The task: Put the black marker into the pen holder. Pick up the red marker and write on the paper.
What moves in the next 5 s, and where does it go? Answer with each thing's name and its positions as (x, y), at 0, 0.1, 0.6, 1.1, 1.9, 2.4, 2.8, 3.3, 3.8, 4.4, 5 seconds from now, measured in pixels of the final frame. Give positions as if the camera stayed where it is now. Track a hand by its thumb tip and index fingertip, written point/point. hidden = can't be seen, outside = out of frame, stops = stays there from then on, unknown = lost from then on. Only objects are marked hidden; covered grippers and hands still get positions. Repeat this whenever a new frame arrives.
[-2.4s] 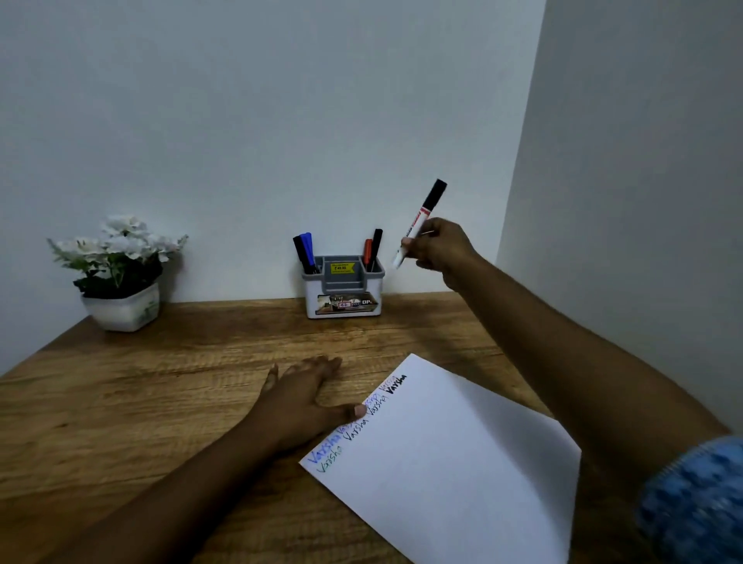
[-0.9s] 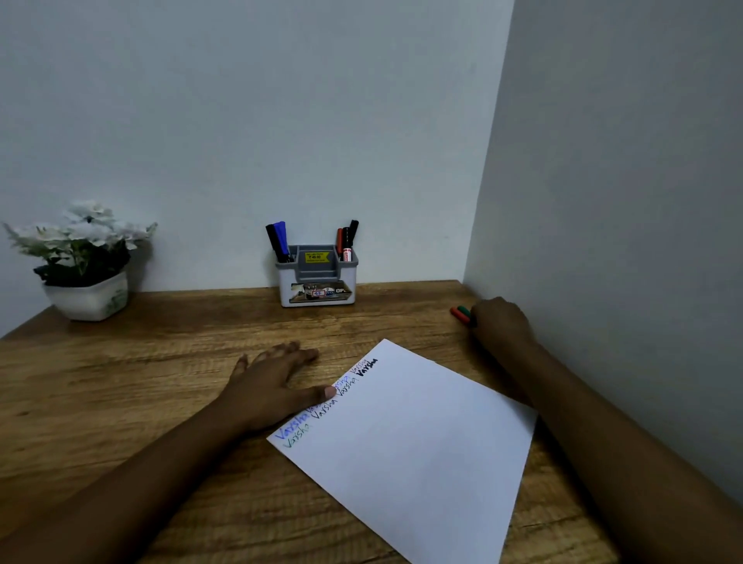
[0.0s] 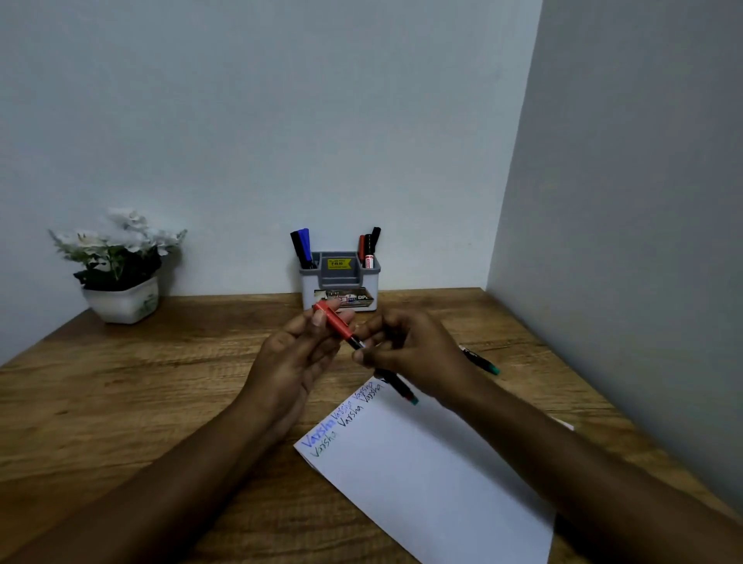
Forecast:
red marker with black barrel: (370, 358) (367, 362) (387, 388) (446, 271) (435, 330) (433, 328) (438, 327) (437, 325) (437, 325) (439, 324) (443, 322)
red marker cap: (332, 319) (329, 323) (228, 302) (370, 371) (381, 410) stops
left hand: (328, 319)/(343, 305) (328, 317)/(341, 306) (225, 303)/(237, 294) (368, 375)/(385, 361) (378, 412)/(404, 387) stops
right hand: (355, 357)/(356, 341) (344, 357)/(354, 353) (353, 366)/(374, 376) (432, 292)/(414, 285) (404, 357)/(401, 363) (404, 357)/(402, 362) (406, 354)/(404, 359) (407, 354)/(407, 360) (407, 353)/(406, 358) (407, 349)/(411, 356) (410, 343)/(416, 352)

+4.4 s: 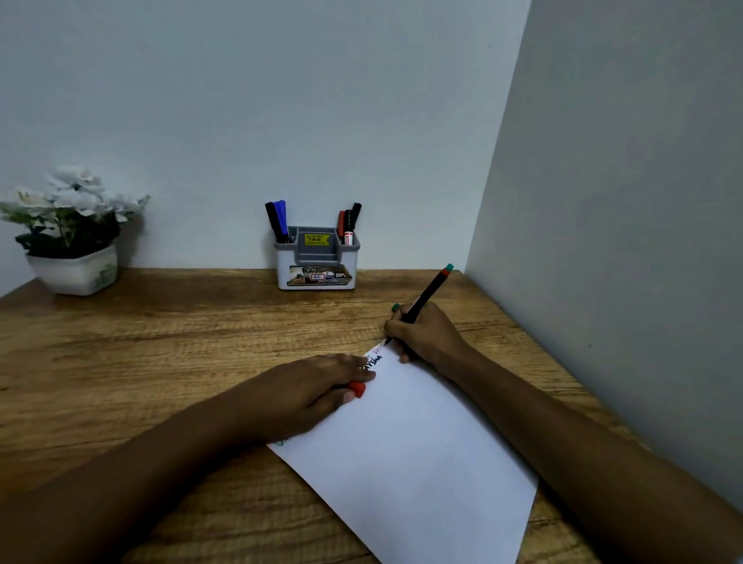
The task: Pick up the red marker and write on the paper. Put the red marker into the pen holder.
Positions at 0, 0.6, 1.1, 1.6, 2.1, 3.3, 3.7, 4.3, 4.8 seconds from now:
red marker with black barrel: (419, 303) (423, 301) (441, 281) (395, 299) (391, 296) (392, 232) (373, 202) (352, 232) (352, 232)
red marker cap: (356, 388) (356, 388) (329, 331) (307, 307) (298, 304) (411, 199) (392, 178) (358, 216) (358, 216)
left hand: (354, 392)/(381, 367) (356, 391)/(380, 368) (339, 331)/(337, 322) (302, 305)/(311, 298) (296, 301)/(304, 294) (340, 374)/(329, 316) (342, 377)/(326, 327) stops
right hand: (385, 328)/(390, 336) (389, 322)/(395, 332) (392, 292)/(404, 288) (365, 300)/(349, 301) (367, 295)/(365, 297) (407, 229)/(398, 211) (382, 204)/(397, 170) (357, 229)/(376, 192) (420, 324)/(432, 321)

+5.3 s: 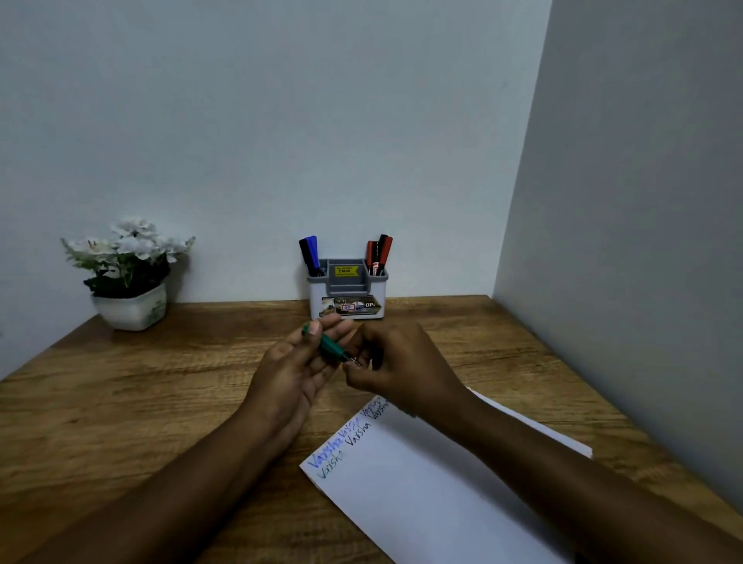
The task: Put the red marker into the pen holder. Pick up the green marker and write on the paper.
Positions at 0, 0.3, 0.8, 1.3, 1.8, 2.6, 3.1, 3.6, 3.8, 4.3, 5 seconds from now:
green marker with black barrel: (360, 367) (357, 363) (362, 370) (478, 285) (457, 345) (452, 345) (453, 343) (455, 343) stops
green marker cap: (329, 343) (321, 340) (265, 331) (360, 379) (374, 412) stops
left hand: (318, 325)/(339, 317) (305, 316)/(328, 308) (250, 319)/(266, 313) (369, 377)/(386, 365) (372, 415)/(399, 403) (374, 416)/(400, 402) (375, 414)/(401, 401) (375, 415)/(402, 402) (374, 414)/(400, 401) (380, 416)/(400, 402) (380, 419)/(401, 404)
right hand: (344, 371)/(349, 357) (337, 363)/(348, 361) (354, 377)/(358, 370) (468, 278)/(447, 265) (419, 353)/(413, 352) (416, 365)/(416, 366) (415, 361)/(418, 365) stops

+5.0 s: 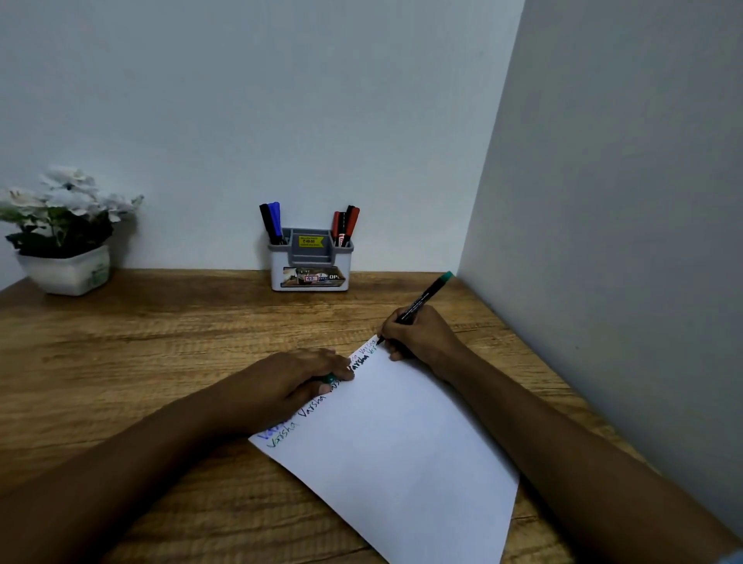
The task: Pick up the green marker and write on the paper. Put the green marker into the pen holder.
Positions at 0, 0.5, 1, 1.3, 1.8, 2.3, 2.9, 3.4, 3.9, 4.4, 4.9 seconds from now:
green marker with black barrel: (416, 306) (416, 306) (419, 303) (419, 303) (447, 295) (419, 277) (382, 300) (371, 301) (387, 209) (365, 224) (348, 235)
green marker cap: (329, 379) (328, 379) (329, 378) (328, 378) (326, 364) (321, 313) (326, 320) (320, 298) (411, 185) (380, 205) (355, 220)
left hand: (336, 387)/(358, 374) (331, 384)/(358, 373) (332, 384)/(358, 372) (332, 385)/(359, 373) (336, 373)/(359, 357) (311, 326)/(318, 306) (315, 331)/(322, 317) (312, 329)/(313, 295) (321, 379)/(319, 334) (317, 376)/(318, 337) (317, 375)/(317, 335)
right hand: (380, 331)/(381, 336) (380, 330)/(382, 336) (385, 325)/(386, 330) (385, 325)/(385, 331) (407, 301)/(407, 303) (393, 272)/(375, 277) (344, 306)/(353, 312) (345, 303)/(332, 295) (389, 206)/(412, 171) (340, 235)/(352, 209) (312, 278)/(354, 254)

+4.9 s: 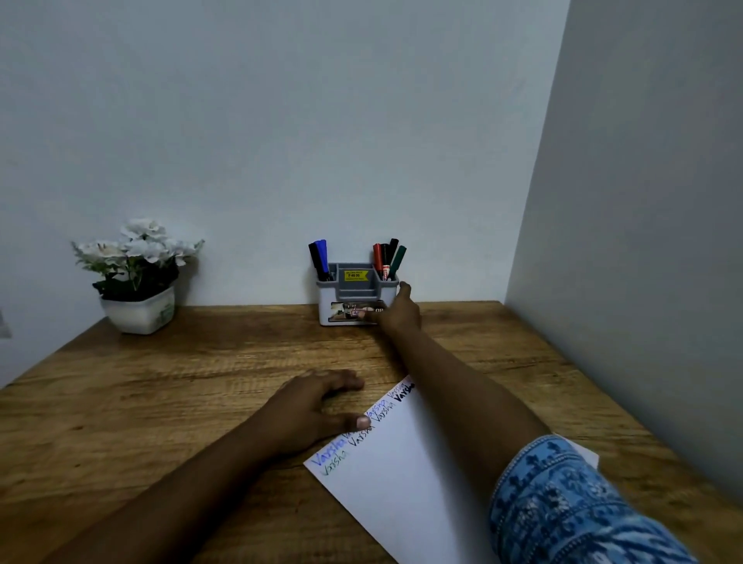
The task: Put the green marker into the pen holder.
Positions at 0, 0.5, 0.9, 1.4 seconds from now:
white sheet of paper: (450, 478) (438, 468) (418, 450) (423, 420)
left hand: (375, 421)/(369, 374) (362, 412)/(362, 374) (357, 395)/(359, 379) (383, 434)/(368, 373)
right hand: (358, 313)/(398, 287) (401, 332)/(400, 329) (402, 431)/(402, 381) (400, 411)/(407, 380)

